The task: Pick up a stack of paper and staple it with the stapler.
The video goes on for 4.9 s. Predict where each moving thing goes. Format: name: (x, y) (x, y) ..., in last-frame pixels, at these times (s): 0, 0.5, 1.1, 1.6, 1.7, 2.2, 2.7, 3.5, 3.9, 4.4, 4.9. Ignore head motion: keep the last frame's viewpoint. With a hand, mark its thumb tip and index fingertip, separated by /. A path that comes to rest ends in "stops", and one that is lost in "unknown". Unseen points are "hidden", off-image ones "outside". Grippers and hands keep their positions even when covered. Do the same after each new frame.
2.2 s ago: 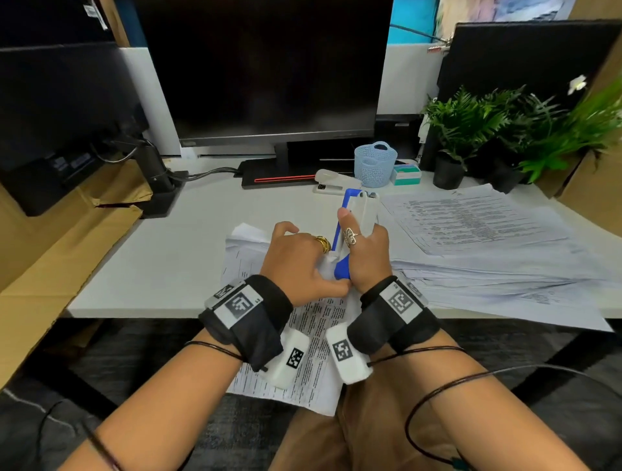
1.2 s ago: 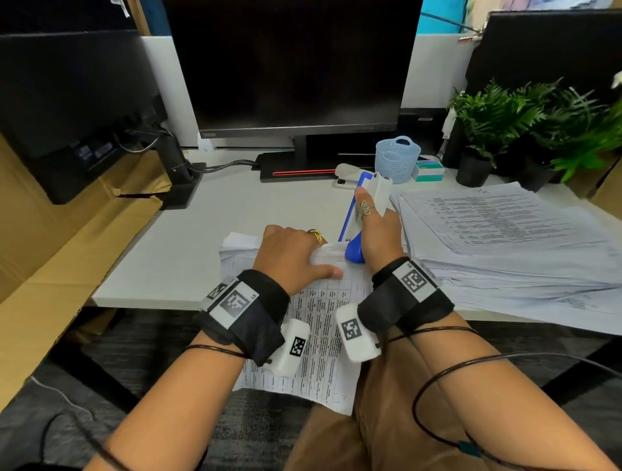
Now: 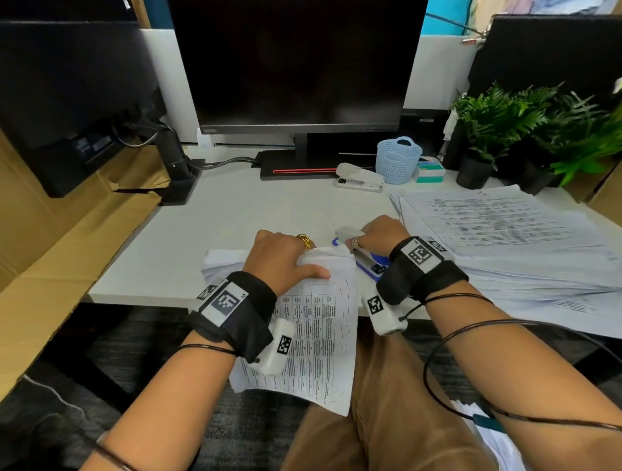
blue and white stapler: (362, 254) (388, 252) (388, 252) (388, 252) (388, 252) (388, 252) (374, 262) (381, 196) (369, 206) (366, 246) (358, 254)
printed paper stack with black lettering: (301, 325) (297, 307) (313, 256) (319, 270) (319, 272) (307, 297) (306, 310) (312, 320) (313, 320) (306, 322) (304, 318)
left hand: (332, 266)/(304, 258) (316, 246)/(306, 229) (305, 175)/(302, 194) (311, 184)/(301, 211) (316, 191)/(310, 210) (322, 225)/(299, 206) (321, 221)/(307, 212) (349, 227)/(318, 233) (364, 253)/(318, 255) (321, 246)/(281, 251) (319, 232)/(299, 214)
right hand: (347, 238)/(368, 252) (337, 238)/(326, 231) (362, 216)/(351, 214) (375, 224)/(359, 219) (368, 227)/(355, 220) (364, 198)/(370, 201) (345, 238)/(357, 242) (377, 169)/(377, 179) (362, 178)/(363, 185) (347, 224)/(366, 225) (326, 212)/(330, 217)

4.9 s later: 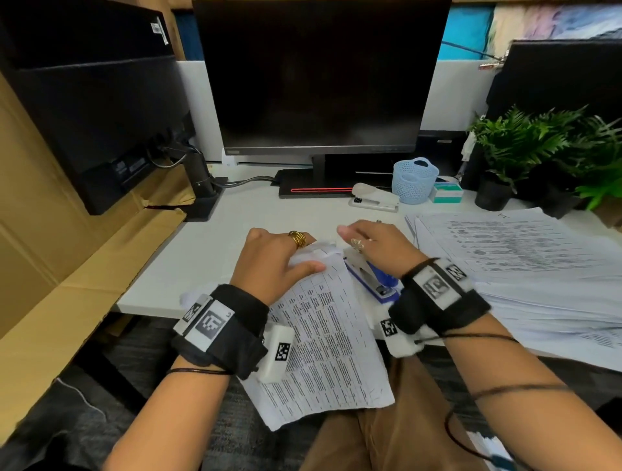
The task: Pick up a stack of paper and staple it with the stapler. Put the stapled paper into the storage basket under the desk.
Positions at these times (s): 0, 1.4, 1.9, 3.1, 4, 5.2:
printed paper stack with black lettering: (313, 338) (496, 327) (600, 438) (531, 461) (508, 455) outside
left hand: (329, 255)/(312, 236) (432, 252)/(447, 244) (587, 360)/(572, 298) (578, 337)/(559, 297) (581, 339)/(560, 296) (551, 309)/(536, 289)
right hand: (338, 234)/(343, 238) (557, 281)/(572, 263) outside outside (514, 467)/(507, 461) outside

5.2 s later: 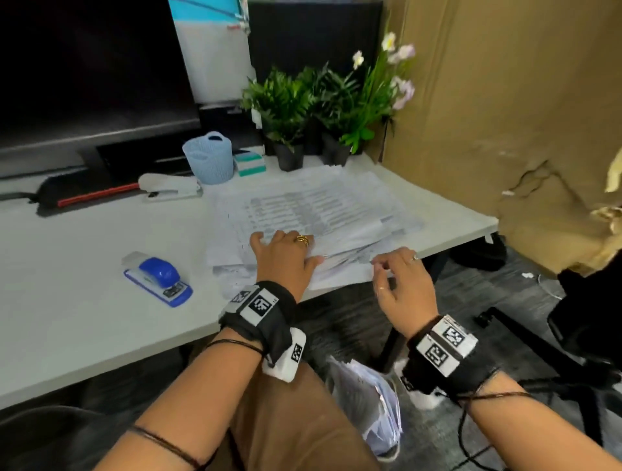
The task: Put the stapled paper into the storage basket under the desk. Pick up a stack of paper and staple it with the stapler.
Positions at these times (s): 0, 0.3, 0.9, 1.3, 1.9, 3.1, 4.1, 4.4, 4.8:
blue and white stapler: (156, 278) (156, 278) (156, 278) (156, 278) hidden (128, 239) (86, 218) (86, 241) (66, 253)
printed paper stack with red lettering: (303, 210) (303, 210) (278, 218) (266, 189) (140, 276) (16, 431) (124, 377) (121, 375) (119, 392)
left hand: (322, 251)/(314, 236) (304, 253)/(306, 236) (291, 271)/(299, 250) (213, 253)/(207, 225) (42, 252)/outside outside (83, 288)/(85, 275) (91, 284)/(92, 278) (126, 299)/(104, 292)
right hand: (382, 264)/(376, 264) (343, 246)/(352, 244) (318, 220)/(342, 214) (310, 204)/(311, 181) (210, 245)/(192, 225) (113, 223)/(146, 201) (107, 173)/(125, 167) (113, 186)/(120, 193) (101, 199)/(109, 206)

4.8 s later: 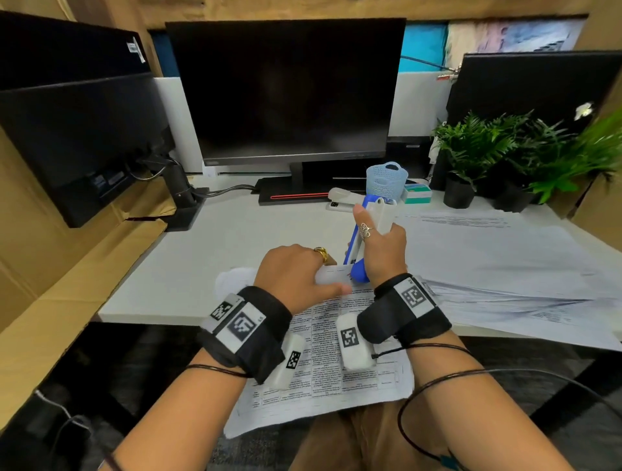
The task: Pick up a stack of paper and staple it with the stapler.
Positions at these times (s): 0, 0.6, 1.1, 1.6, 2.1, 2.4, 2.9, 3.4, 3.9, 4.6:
blue and white stapler: (364, 238) (360, 254) (362, 257) (356, 260) (333, 243) (295, 245) stops
printed paper stack with red lettering: (319, 350) (320, 357) (319, 356) (324, 358) (291, 355) (255, 367) (238, 333) (261, 261) (280, 220) (508, 355)
left hand: (354, 281)/(330, 271) (345, 286)/(329, 273) (358, 299)/(325, 289) (356, 299)/(325, 294) (316, 300)/(291, 288) (279, 307)/(253, 296) (264, 289)/(238, 277) (267, 231)/(264, 238) (286, 221)/(279, 229) (457, 272)/(439, 258)
right hand: (355, 204)/(357, 210) (354, 223)/(347, 238) (361, 230)/(355, 242) (351, 231)/(346, 244) (318, 226)/(321, 229) (297, 264)/(295, 237) (276, 289)/(275, 271) (315, 230)/(300, 232) (342, 218)/(325, 223) (539, 341)/(523, 309)

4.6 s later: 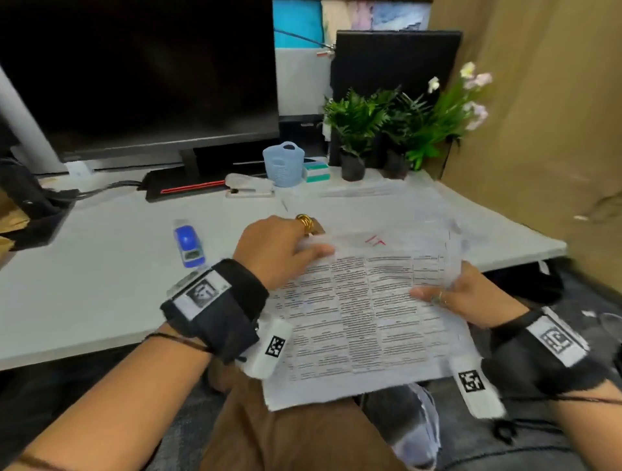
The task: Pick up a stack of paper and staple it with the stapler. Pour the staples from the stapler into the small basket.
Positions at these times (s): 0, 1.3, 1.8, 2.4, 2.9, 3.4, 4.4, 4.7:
printed paper stack with red lettering: (362, 311) (390, 395) (396, 401) (409, 404) (409, 404) hidden hidden hidden
white stapler: (250, 185) (250, 185) (250, 185) (250, 185) (250, 185) (242, 182) (265, 198) (280, 211)
left hand: (334, 242)/(322, 231) (404, 281)/(393, 243) (404, 282)/(392, 242) (403, 283)/(392, 244) (357, 244)/(358, 230) (271, 191)/(276, 183) (264, 189)/(262, 175) (267, 196)/(266, 193)
right hand: (406, 290)/(395, 265) (399, 383)/(403, 376) (416, 390)/(415, 376) (395, 358)/(403, 353) (401, 247)/(406, 267) (309, 183)/(312, 178) (284, 175)/(271, 169) (287, 188)/(285, 176)

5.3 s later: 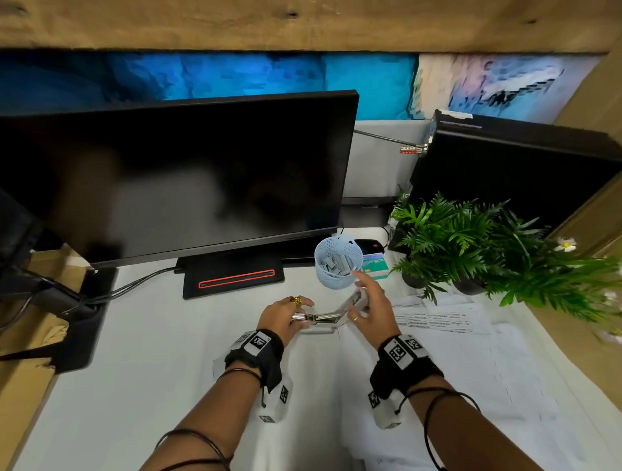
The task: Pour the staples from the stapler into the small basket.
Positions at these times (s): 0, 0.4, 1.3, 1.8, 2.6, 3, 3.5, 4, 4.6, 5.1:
white stapler: (328, 317) (337, 313) (350, 302) (350, 305) (342, 302) (336, 301) stops
strip of metal staples: hidden hidden hidden hidden (334, 262) (317, 290) (312, 290) (312, 292) (312, 295) hidden
left hand: (308, 323)/(313, 304) (304, 321)/(309, 308) (336, 253)/(340, 253) (339, 260)/(340, 259) (332, 263)/(332, 255) (308, 292)/(307, 283) (302, 282)/(304, 284) (303, 277)/(306, 281) (302, 284)/(303, 287) (311, 294)/(313, 289)
right hand: (349, 309)/(348, 281) (374, 316)/(371, 305) (370, 310)/(356, 294) (366, 325)/(355, 302) (370, 305)/(356, 289) (369, 305)/(354, 289) stops

